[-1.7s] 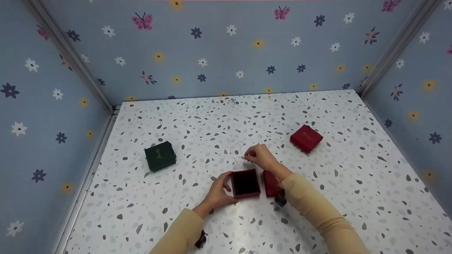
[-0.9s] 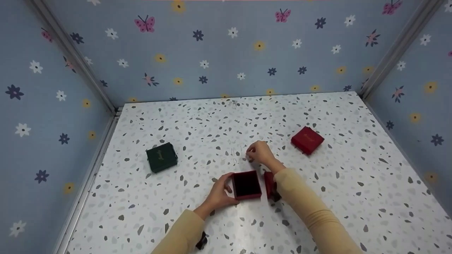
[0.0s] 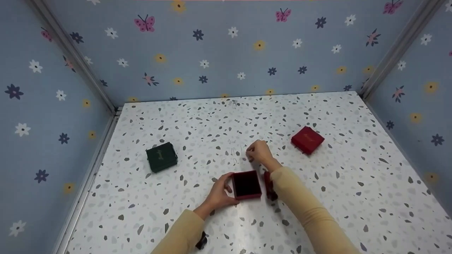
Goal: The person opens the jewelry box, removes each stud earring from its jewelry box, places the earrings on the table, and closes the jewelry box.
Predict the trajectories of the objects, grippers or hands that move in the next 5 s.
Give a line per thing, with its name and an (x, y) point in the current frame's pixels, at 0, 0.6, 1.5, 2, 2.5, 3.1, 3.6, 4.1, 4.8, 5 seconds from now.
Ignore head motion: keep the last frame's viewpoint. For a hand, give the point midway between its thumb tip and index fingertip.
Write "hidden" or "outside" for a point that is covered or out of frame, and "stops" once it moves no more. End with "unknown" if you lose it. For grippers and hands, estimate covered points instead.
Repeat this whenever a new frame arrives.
red jewelry box lid: (268, 185) (268, 185) (268, 185) (268, 185) (268, 185) (278, 187) (277, 187) (275, 185) (265, 183) (260, 182)
right hand: (243, 151) (242, 148) (249, 153) (255, 166) (260, 175) (262, 183) (262, 183) (261, 182) (250, 180) (246, 180)

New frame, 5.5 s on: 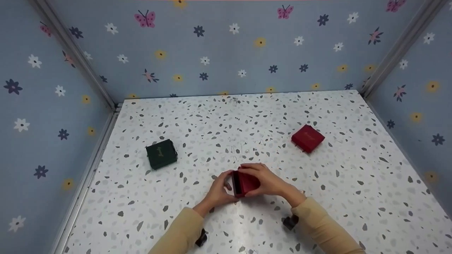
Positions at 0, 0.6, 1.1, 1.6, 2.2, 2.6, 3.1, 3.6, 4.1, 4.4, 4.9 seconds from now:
red jewelry box base: (237, 186) (237, 186) (237, 186) (237, 186) (237, 186) (237, 186) (237, 186) (237, 186) (255, 192) stops
left hand: (231, 181) (231, 180) (232, 180) (230, 179) (231, 179) (228, 180) (232, 181) (242, 175) (248, 177) stops
right hand: (237, 179) (231, 180) (229, 180) (229, 182) (230, 182) (230, 182) (244, 166) (264, 143) (282, 130) (292, 127) (300, 131)

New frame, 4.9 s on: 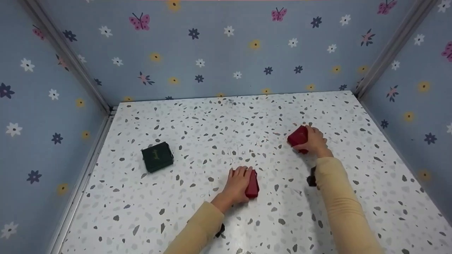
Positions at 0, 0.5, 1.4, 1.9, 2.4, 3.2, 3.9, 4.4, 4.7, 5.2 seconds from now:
red jewelry box base: (250, 192) (249, 192) (238, 190) (222, 189) (207, 189) (183, 191) (169, 190) (164, 191) (163, 191) (160, 193)
red jewelry box lid: (249, 183) (248, 183) (236, 181) (221, 180) (204, 181) (180, 182) (166, 182) (161, 183) stops
red jewelry box base: (299, 145) (297, 144) (294, 146) (285, 155) (272, 169) (252, 191) (244, 196) stops
red jewelry box lid: (299, 137) (298, 136) (296, 138) (287, 147) (274, 161) (252, 181) (244, 186) stops
left hand: (246, 179) (245, 180) (232, 177) (217, 177) (203, 177) (181, 180) (167, 180) (163, 180) (164, 179) (173, 174)
right hand: (295, 132) (295, 134) (293, 136) (282, 145) (269, 158) (247, 179) (239, 183) stops

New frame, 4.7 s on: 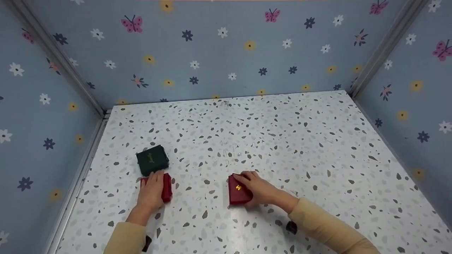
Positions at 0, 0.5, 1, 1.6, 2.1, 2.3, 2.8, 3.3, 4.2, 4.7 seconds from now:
left hand: (159, 182) (169, 177) (189, 179) (207, 178) (217, 184) (220, 185) (225, 187) stops

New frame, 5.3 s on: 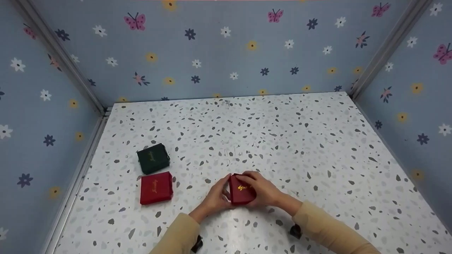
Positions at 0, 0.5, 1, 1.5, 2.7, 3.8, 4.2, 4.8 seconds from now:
red jewelry box lid: (242, 188) (242, 188) (243, 188) (241, 189) (241, 189) (244, 188) (250, 186) (267, 180)
right hand: (235, 187) (235, 187) (236, 186) (234, 188) (232, 187) (234, 185) (240, 183) (256, 177)

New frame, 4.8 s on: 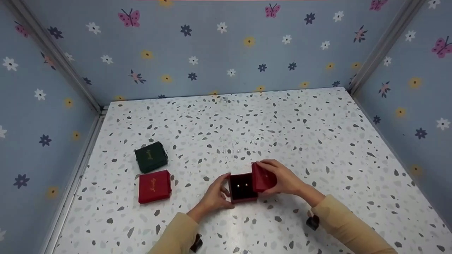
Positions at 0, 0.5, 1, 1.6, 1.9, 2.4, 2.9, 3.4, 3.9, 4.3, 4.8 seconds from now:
red jewelry box lid: (265, 177) (274, 178) (274, 181) stops
right hand: (254, 174) (263, 176) (264, 179) (264, 181) (264, 179) (256, 173) (244, 174) (239, 178) stops

